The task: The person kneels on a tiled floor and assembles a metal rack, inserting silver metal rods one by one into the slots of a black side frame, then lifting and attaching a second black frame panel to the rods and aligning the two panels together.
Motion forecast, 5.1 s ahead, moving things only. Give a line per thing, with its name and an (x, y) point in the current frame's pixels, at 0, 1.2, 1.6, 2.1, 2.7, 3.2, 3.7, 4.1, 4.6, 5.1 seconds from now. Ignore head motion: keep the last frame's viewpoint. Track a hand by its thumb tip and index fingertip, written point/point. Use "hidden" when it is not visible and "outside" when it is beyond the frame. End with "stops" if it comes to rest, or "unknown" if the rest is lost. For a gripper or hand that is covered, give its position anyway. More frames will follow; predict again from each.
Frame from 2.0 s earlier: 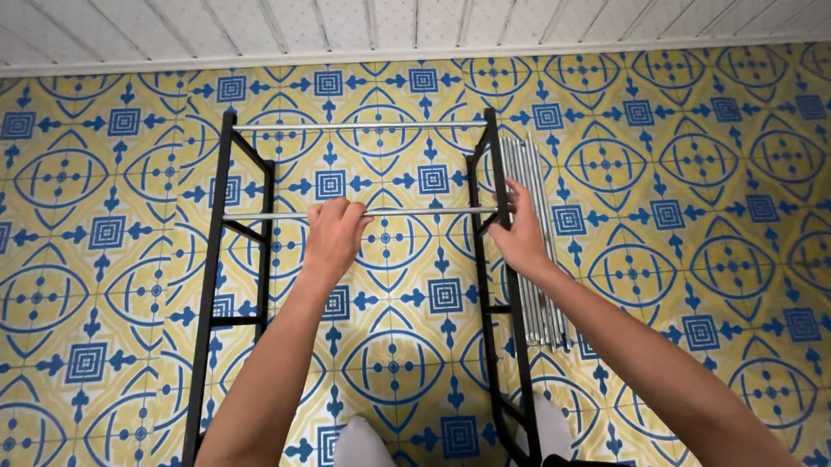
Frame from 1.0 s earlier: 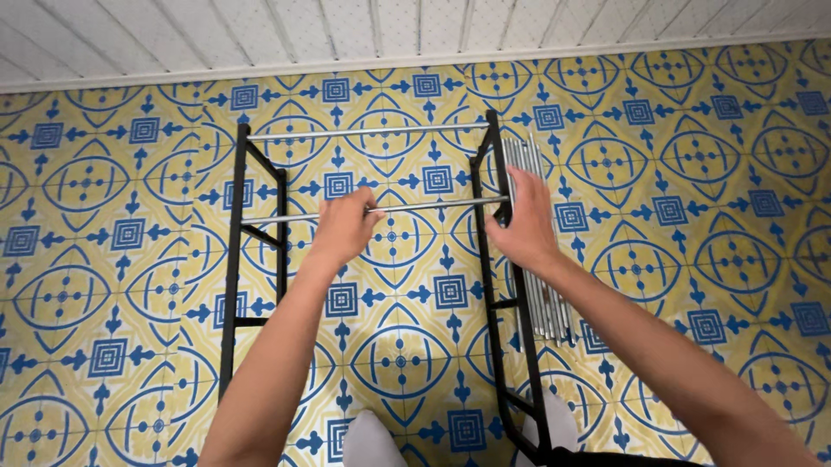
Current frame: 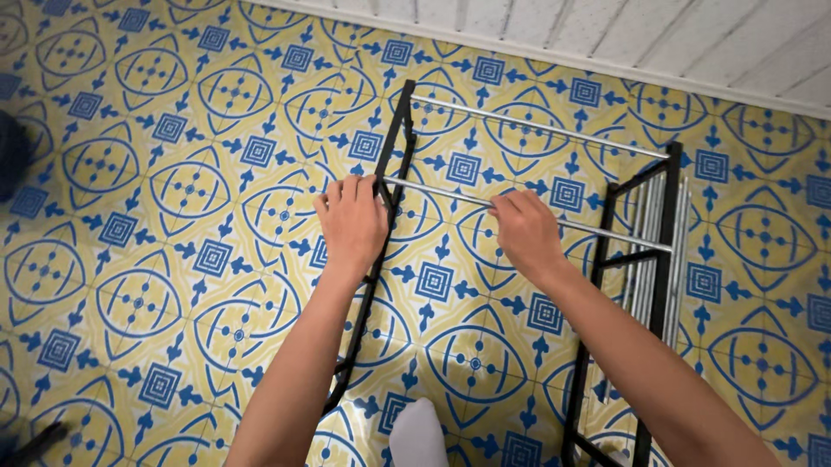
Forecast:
black ladder-shaped side frame: (623, 324) (623, 324) (623, 324) (623, 324) (623, 324) (619, 299) (622, 293) (623, 298) (604, 318) (606, 345)
black ladder-shaped side frame: (371, 259) (362, 262) (361, 269) (363, 276) (375, 265) stops
silver metal rod: (522, 213) (521, 210) (537, 208) (631, 183) (707, 218) (621, 269) (620, 266) (624, 269) hidden hidden
silver metal rod: (539, 127) (539, 127) (539, 127) (539, 127) (539, 127) (539, 127) (539, 127) (539, 127) (539, 127) (519, 141)
left hand: (379, 199)/(373, 177) (371, 198)/(365, 183) (368, 197)/(363, 184) (386, 192)/(380, 165) (658, 240)/(657, 209) (650, 236)/(652, 192) (654, 232)/(652, 189) (657, 235)/(652, 192) (585, 226)/(589, 187) (528, 173)/(527, 136)
right hand: (492, 211)/(493, 206) (494, 207)/(499, 205) (517, 204)/(515, 202) (612, 181)/(614, 176) (708, 215)/(698, 216) (621, 250)/(628, 248) (613, 248)/(625, 251) (620, 243)/(628, 246) (627, 202)/(643, 183) (628, 252)/(639, 211)

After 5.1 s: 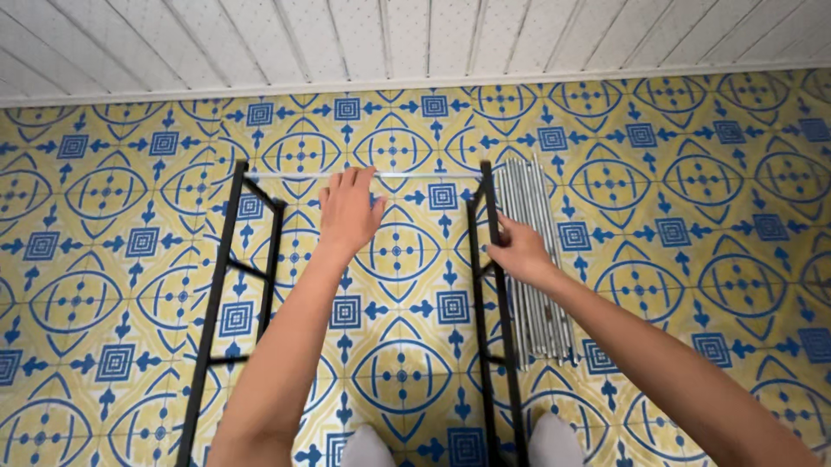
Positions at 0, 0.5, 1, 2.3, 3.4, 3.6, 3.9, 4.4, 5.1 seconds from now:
black ladder-shaped side frame: (496, 337) (500, 334) (499, 324) (516, 325) (525, 292) (516, 280) (501, 271) (497, 275) (420, 170)
silver metal rod: (364, 175) (358, 198) (358, 196) (353, 180) (340, 218) (344, 215) stops
left hand: (383, 201)/(372, 169) (371, 205)/(369, 195) (375, 200)/(361, 201) (357, 187)/(349, 186) (364, 229)/(359, 225) (379, 231)/(379, 210) (457, 256)/(456, 223) (455, 242)/(448, 235) (372, 186)/(357, 187)
right hand: (490, 250)/(493, 212) (479, 216)/(493, 184) (480, 212)/(490, 181) (510, 211)/(520, 182) (535, 180)/(540, 155) (525, 162)/(533, 135) (505, 149)/(508, 122) (510, 152)/(513, 126) (455, 240)/(456, 220)

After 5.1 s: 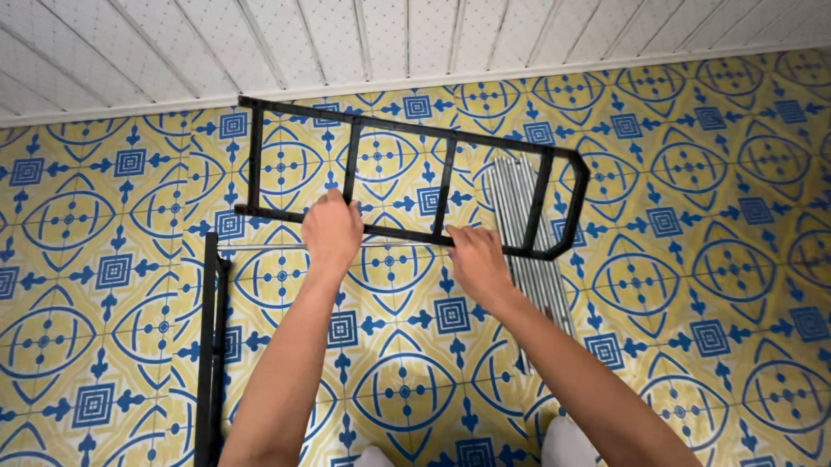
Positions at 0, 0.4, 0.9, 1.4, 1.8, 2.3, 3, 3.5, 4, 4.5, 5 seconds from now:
black ladder-shaped side frame: (405, 179) (386, 185) (364, 191) (367, 198) (349, 204) stops
black ladder-shaped side frame: (212, 387) (212, 387) (212, 387) (212, 387) (212, 387) (212, 387) (256, 416) (278, 401) (289, 400) (288, 405) (293, 399)
silver metal rod: (332, 245) (332, 245) (332, 245) (314, 238) (320, 246) (362, 264) (415, 277) (432, 303) (449, 308) (464, 307) (459, 309)
left hand: (355, 203)/(339, 205) (345, 210)/(329, 211) (324, 219)/(316, 217) (373, 249)/(361, 241) (381, 251)/(369, 245) (387, 254)/(377, 231) (300, 266)/(285, 248) (323, 261)/(313, 250) (339, 264)/(331, 252) (341, 267)/(333, 258) (339, 264)/(328, 252)
right hand: (449, 253)/(448, 231) (451, 235)/(437, 220) (434, 230)/(420, 218) (435, 239)/(416, 223) (419, 260)/(408, 239) (411, 252)/(407, 245) (459, 268)/(459, 256) (385, 258)/(388, 248) (400, 262)/(398, 257) (406, 261)/(404, 273) (396, 263)/(402, 261)

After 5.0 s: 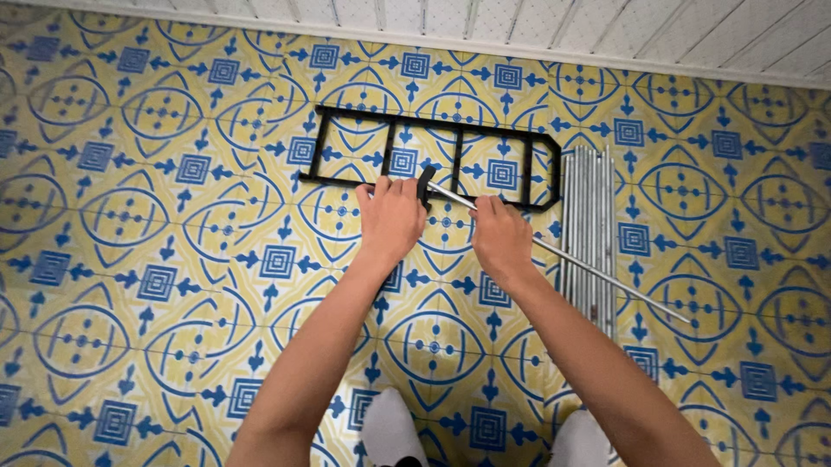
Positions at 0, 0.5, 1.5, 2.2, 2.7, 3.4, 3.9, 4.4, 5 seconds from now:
black ladder-shaped side frame: (360, 311) (361, 308) (362, 307) (360, 306) (354, 306) (347, 307) (345, 306) (335, 312) (378, 261)
silver metal rod: (556, 252) (558, 261) (559, 247) (555, 247) (553, 246) (548, 248) (548, 239) (549, 227) (509, 231)
left hand: (418, 203)/(411, 189) (420, 204)/(414, 187) (413, 198)/(407, 185) (415, 199)/(409, 184) (414, 199)/(409, 181) (411, 199)/(406, 184) (403, 192)/(398, 180) (392, 191)/(390, 177) (374, 119)/(376, 104)
right hand: (474, 213)/(480, 213) (476, 210)/(480, 216) (500, 220)/(501, 215) (497, 223)/(506, 211) (502, 219)/(508, 223) (499, 226)/(510, 214) (508, 226)/(515, 224) (523, 212)/(523, 225) (474, 204)/(492, 207)

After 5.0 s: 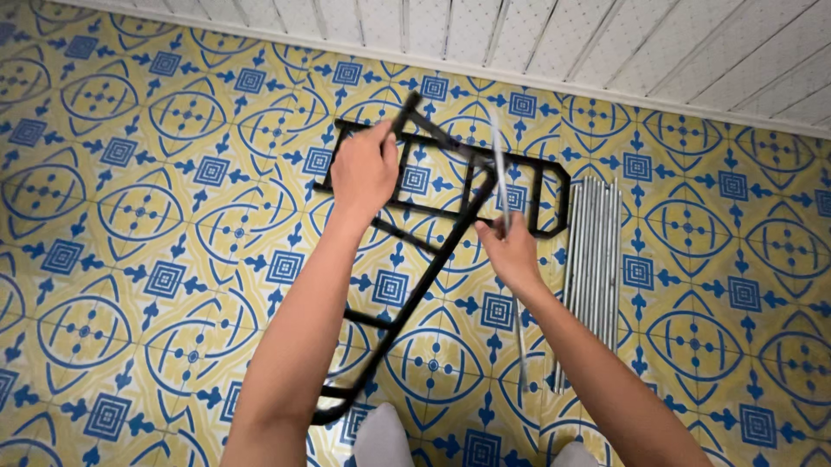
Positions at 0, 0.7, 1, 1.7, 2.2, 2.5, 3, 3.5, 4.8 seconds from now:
black ladder-shaped side frame: (383, 272) (426, 224) (450, 228) (451, 228) (460, 219) (456, 224) (428, 213) (394, 210) (418, 198)
silver metal rod: (510, 253) (506, 263) (524, 243) (559, 219) (526, 243) (529, 229) (529, 238) (517, 257) (624, 240)
left hand: (390, 135)/(393, 122) (339, 103)/(341, 95) (401, 184)/(383, 150) (417, 229)/(406, 222) (417, 229)/(396, 225) (446, 266)/(438, 254) (444, 272)/(422, 253) (432, 249)/(413, 241) (629, 273)/(611, 261)
right hand: (479, 224)/(495, 229) (474, 236)/(477, 246) (496, 230)/(505, 243) (515, 206)/(536, 190) (495, 226)/(502, 217) (501, 219)/(503, 214) (496, 214)/(504, 209) (505, 230)/(503, 228) (620, 228)/(623, 223)

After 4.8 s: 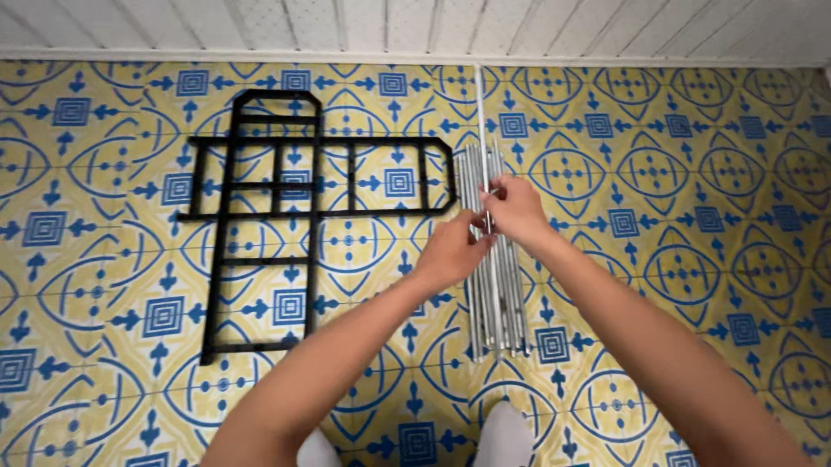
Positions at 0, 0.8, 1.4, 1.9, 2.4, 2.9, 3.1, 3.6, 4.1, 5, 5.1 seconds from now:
black ladder-shaped side frame: (319, 176) (319, 176) (319, 176) (319, 176) (319, 176) (319, 176) (319, 176) (319, 176) (347, 145) (349, 169) (352, 171)
black ladder-shaped side frame: (266, 223) (266, 223) (266, 223) (266, 223) (266, 223) (266, 223) (266, 223) (266, 223) (280, 182) (225, 176) (216, 178)
silver metal rod: (488, 208) (454, 243) (458, 240) hidden hidden hidden hidden hidden hidden hidden hidden
bunch of silver metal rods: (491, 252) (486, 240) (484, 232) (482, 236) (480, 241) (491, 217) stops
left hand: (492, 239)/(479, 230) (455, 242)/(448, 234) (455, 246)/(447, 230) (460, 243)/(454, 232) (459, 245)/(444, 227) (452, 218)/(447, 204) (391, 188)/(395, 182) (320, 221)/(317, 207) (322, 244)/(320, 226) (294, 228)/(279, 220) (281, 227)/(267, 221)
right hand: (484, 196)/(488, 191) (491, 264)/(500, 227) (488, 261)/(498, 224) (485, 269)/(492, 230) (482, 273)/(490, 234) (472, 237)/(474, 198) (450, 203)/(443, 169) (376, 198)/(363, 178) (373, 201)/(365, 186) (371, 211)/(365, 209) (373, 217)/(369, 213)

